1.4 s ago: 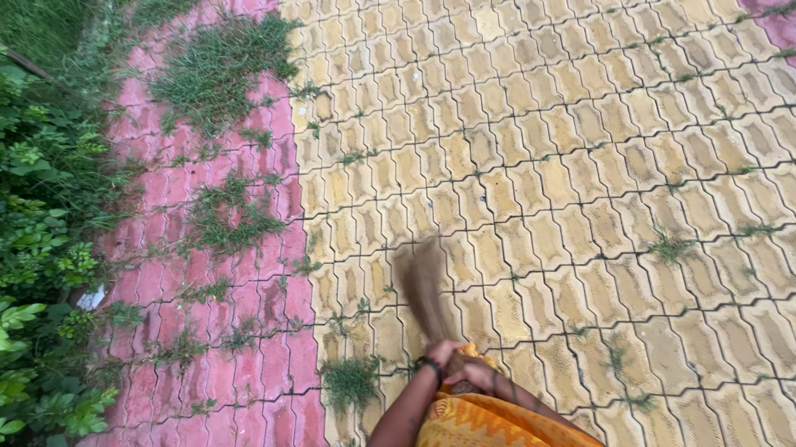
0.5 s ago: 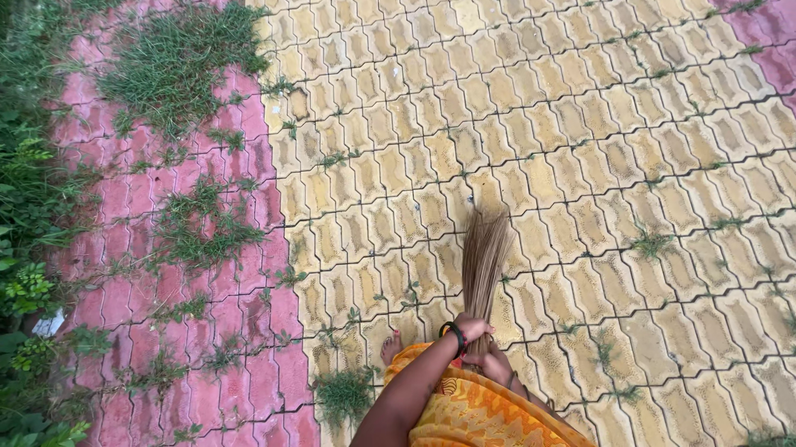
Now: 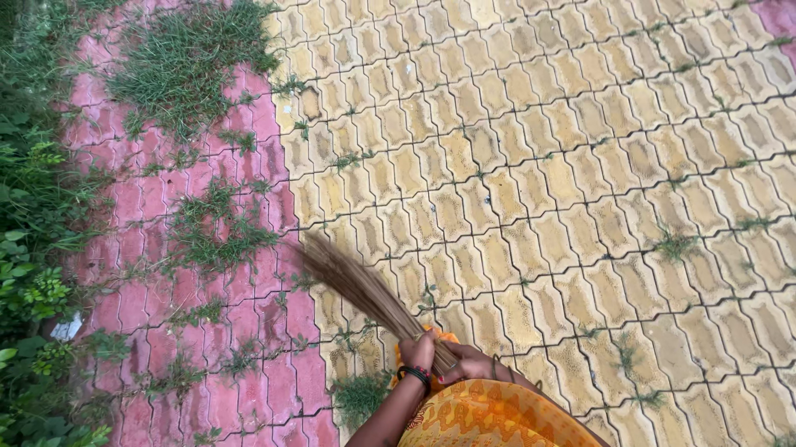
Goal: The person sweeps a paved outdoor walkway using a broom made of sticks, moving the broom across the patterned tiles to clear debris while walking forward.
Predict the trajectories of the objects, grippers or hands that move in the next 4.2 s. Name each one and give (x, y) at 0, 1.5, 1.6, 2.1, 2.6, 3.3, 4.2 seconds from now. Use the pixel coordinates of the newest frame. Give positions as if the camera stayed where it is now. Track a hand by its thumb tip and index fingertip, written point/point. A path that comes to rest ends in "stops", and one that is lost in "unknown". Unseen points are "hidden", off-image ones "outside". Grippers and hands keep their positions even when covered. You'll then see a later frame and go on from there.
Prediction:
brown stick broom: (376, 302) (447, 278) (408, 284) (380, 262) (425, 268) (412, 244) (377, 267)
left hand: (432, 331)/(429, 339) (471, 303)/(467, 309) (447, 306)/(447, 312) (428, 292)/(423, 298) (446, 298)/(439, 299) (451, 288)/(443, 290) (424, 286)/(417, 291)
right hand: (443, 379)/(439, 346) (446, 347)/(447, 327) (430, 352)/(426, 337) (433, 339)/(425, 315) (421, 331)/(419, 326) (444, 338)/(440, 309) (434, 333)/(426, 309)

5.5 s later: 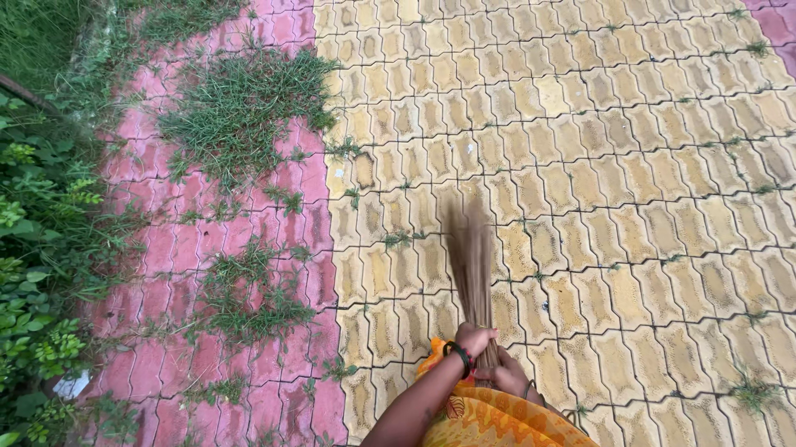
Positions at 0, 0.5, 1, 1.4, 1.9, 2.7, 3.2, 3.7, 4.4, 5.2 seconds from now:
brown stick broom: (475, 288) (345, 334) (483, 295) (384, 300) (456, 264) (385, 283) (467, 267) (395, 276) (381, 268) (472, 261)
left hand: (493, 330)/(484, 332) (405, 352)/(401, 364) (492, 339)/(483, 338) (425, 323)/(416, 325) (477, 312)/(468, 315) (432, 308)/(427, 316) (483, 299)/(474, 302) (444, 298)/(434, 309) (427, 282)/(423, 289) (483, 298)/(473, 299)
right hand: (476, 374)/(480, 349) (417, 403)/(411, 374) (461, 383)/(468, 356) (416, 361)/(412, 347) (462, 357)/(467, 331) (439, 350)/(432, 329) (466, 333)/(468, 320) (461, 344)/(451, 318) (419, 322)/(423, 312) (454, 322)/(457, 315)

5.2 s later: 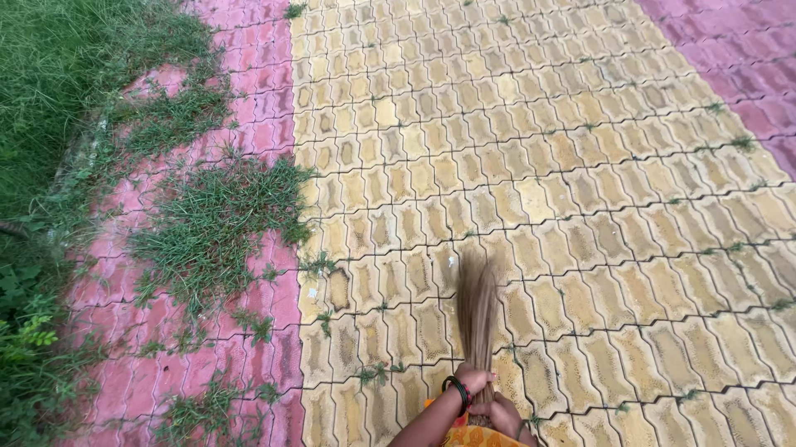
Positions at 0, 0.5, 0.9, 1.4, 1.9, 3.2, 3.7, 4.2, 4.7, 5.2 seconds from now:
brown stick broom: (478, 333) (350, 363) (458, 311) (364, 352) (407, 306) (470, 337) (348, 372) (452, 311) (355, 353) (460, 307)
left hand: (495, 374)/(484, 374) (399, 380)/(394, 389) (483, 362)/(473, 365) (414, 376)/(411, 384) (452, 344)/(440, 351) (485, 380)/(474, 378) (396, 388)/(391, 400) (473, 363)/(462, 363) (402, 379)/(395, 386) (483, 357)/(474, 359)
right hand: (468, 406)/(469, 395) (406, 430)/(399, 410) (470, 409)/(473, 383) (399, 423)/(396, 415) (453, 402)/(457, 365) (461, 415)/(466, 395) (396, 428)/(391, 415) (455, 404)/(463, 379) (401, 413)/(398, 391) (463, 395)/(467, 374)

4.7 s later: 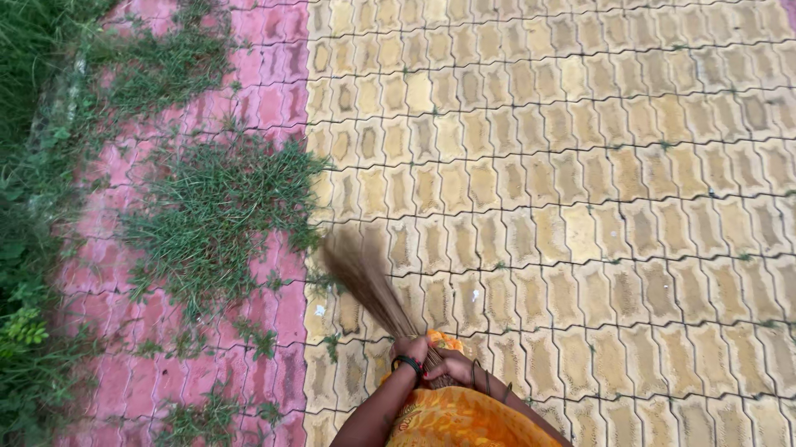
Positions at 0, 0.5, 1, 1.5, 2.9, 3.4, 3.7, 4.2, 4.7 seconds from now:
brown stick broom: (387, 307) (506, 279) (438, 287) (533, 279) (468, 269) (488, 254) (502, 261) (439, 267) (541, 305)
left hand: (432, 340)/(424, 344) (523, 335)/(511, 334) (489, 323)/(482, 330) (546, 322)/(536, 326) (501, 308)/(494, 314) (518, 300)/(509, 302) (526, 296)/(519, 300) (477, 298)/(476, 302) (555, 341)/(550, 344)
right hand: (429, 375)/(426, 351) (497, 372)/(502, 348) (485, 366)/(480, 344) (516, 346)/(527, 330) (481, 339)/(475, 328) (507, 341)/(507, 322) (508, 325)/(511, 316) (475, 339)/(472, 320) (528, 372)/(528, 354)

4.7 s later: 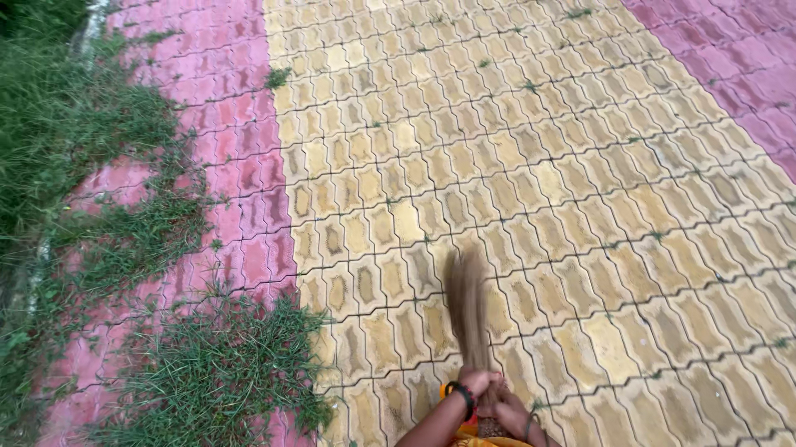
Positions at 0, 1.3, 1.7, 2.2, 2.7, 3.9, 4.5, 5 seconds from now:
brown stick broom: (474, 334) (386, 381) (390, 307) (370, 288) (369, 294) (418, 291) (325, 361) (422, 302)
left hand: (491, 369)/(488, 374) (437, 402)/(432, 405) (429, 347)/(427, 341) (396, 317)/(394, 320) (412, 334)/(407, 339) (437, 330)/(430, 333) (377, 373)/(373, 384) (438, 339)/(430, 342)
right hand: (469, 405)/(469, 387) outside/(431, 435) (418, 398)/(417, 369) (376, 346)/(377, 341) (406, 383)/(408, 356) (423, 372)/(431, 351) (384, 419)/(382, 401) (416, 371)/(420, 356)

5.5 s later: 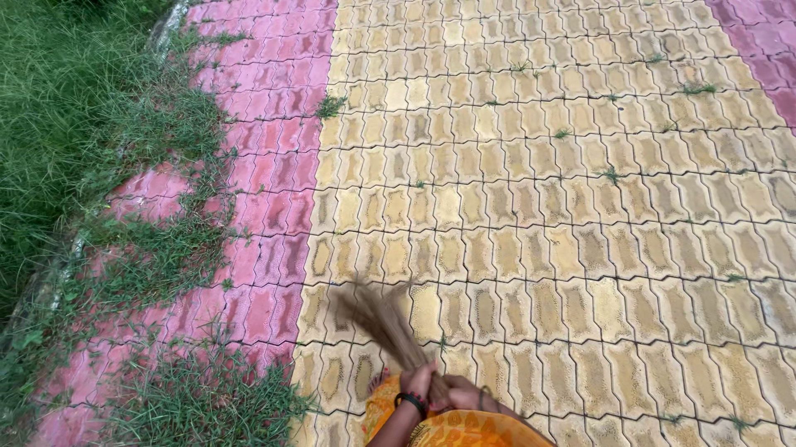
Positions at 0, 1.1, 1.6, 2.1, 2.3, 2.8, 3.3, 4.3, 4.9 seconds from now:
brown stick broom: (398, 344) (364, 369) (470, 350) (356, 370) (413, 333) (452, 355) (410, 320) (422, 336) (385, 379)
left hand: (436, 360)/(434, 368) (416, 389)/(414, 395) (490, 384)/(487, 388) (408, 388)/(404, 398) (452, 375)/(446, 376) (485, 390)/(476, 393) (450, 359)/(440, 360) (463, 374)/(455, 379) (428, 395)/(423, 400)
right hand: (432, 408)/(431, 394) (432, 439)/(429, 406) (461, 421)/(467, 400) (417, 442)/(413, 409) (440, 439)/(451, 394) (453, 427)/(450, 411) (449, 421)/(452, 377) (469, 444)/(475, 395) outside/(425, 423)

